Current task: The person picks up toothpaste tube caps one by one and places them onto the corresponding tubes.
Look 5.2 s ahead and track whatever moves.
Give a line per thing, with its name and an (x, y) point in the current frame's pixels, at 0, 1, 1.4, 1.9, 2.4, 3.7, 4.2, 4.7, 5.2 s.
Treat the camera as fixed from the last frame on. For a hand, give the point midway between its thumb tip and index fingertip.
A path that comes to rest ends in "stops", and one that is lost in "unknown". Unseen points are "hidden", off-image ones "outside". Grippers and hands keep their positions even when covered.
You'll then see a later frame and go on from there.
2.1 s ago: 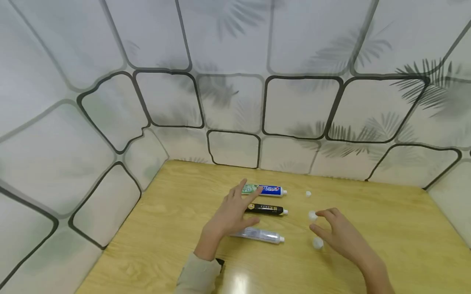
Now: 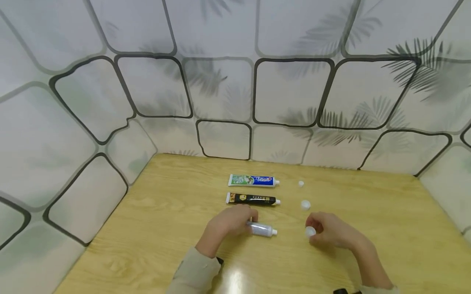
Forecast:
silver-white toothpaste tube: (255, 228) (254, 228) (255, 229) (258, 225) (260, 217) (263, 208) (261, 206) (267, 205) (270, 205)
large white cap: (311, 232) (310, 232) (311, 234) (313, 232) (312, 231) (307, 208) stops
left hand: (253, 229) (252, 230) (252, 231) (257, 226) (261, 217) (267, 207) (266, 205) (271, 204) (273, 205)
right hand: (308, 235) (307, 237) (308, 239) (309, 237) (306, 234) (301, 209) (302, 204) (302, 205) (305, 209)

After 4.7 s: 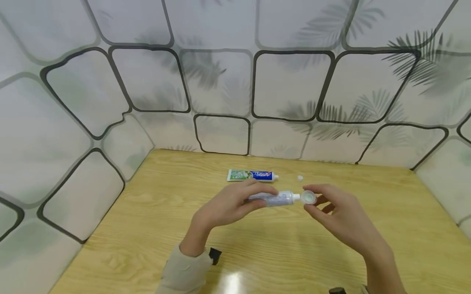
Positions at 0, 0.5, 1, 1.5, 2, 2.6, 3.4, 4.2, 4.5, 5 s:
large white cap: (308, 198) (308, 200) (307, 201) (302, 202) (301, 204) stops
right hand: (303, 199) (306, 203) (300, 203) (297, 206) (295, 207) (293, 206) (294, 205) (293, 204) (293, 202) (297, 206)

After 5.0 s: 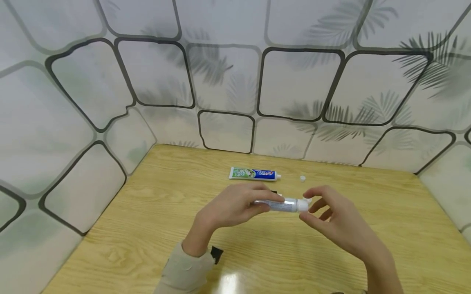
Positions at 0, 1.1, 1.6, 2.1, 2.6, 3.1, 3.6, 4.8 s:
right hand: (302, 207) (298, 207) (303, 203) (301, 210) (300, 209) (298, 205) (303, 197) (298, 204)

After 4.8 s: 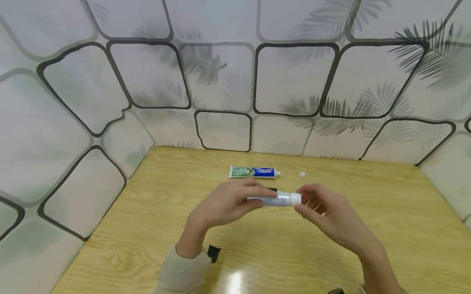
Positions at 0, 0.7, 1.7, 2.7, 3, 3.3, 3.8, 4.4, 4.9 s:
large white cap: (296, 199) (297, 200) (298, 202) (297, 202) (299, 201) (301, 197) stops
right hand: (296, 202) (294, 196) (294, 199) (294, 203) (296, 201) (299, 193) stops

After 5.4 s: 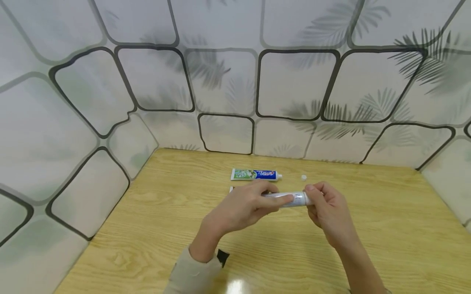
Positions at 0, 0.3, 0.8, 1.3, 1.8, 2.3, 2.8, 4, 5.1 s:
silver-white toothpaste tube: (278, 198) (280, 200) (281, 202) (285, 203) (285, 202) (289, 194) (289, 195) (276, 223) (274, 227)
large white cap: (308, 198) (310, 199) (311, 199) (313, 200) (313, 198) (329, 192) (328, 196) (304, 227) (302, 230)
left hand: (284, 206) (285, 207) (283, 210) (284, 210) (281, 210) (266, 194) (274, 195) (254, 221) (255, 225)
right hand: (305, 190) (307, 191) (306, 191) (309, 193) (309, 192) (324, 184) (324, 189) (300, 231) (301, 234)

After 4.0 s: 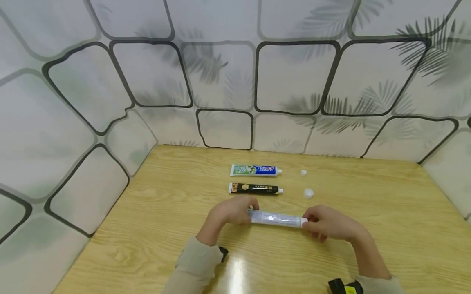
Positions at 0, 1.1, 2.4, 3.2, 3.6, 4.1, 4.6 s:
black toothpaste tube: (255, 189) (255, 189) (255, 189) (258, 190) (258, 193) (257, 198) (257, 199)
left hand: (254, 217) (255, 221) (252, 206) (255, 189) (255, 195) (255, 198) (262, 200)
right hand: (300, 227) (300, 229) (307, 210) (310, 192) (310, 195) (308, 192) (306, 195)

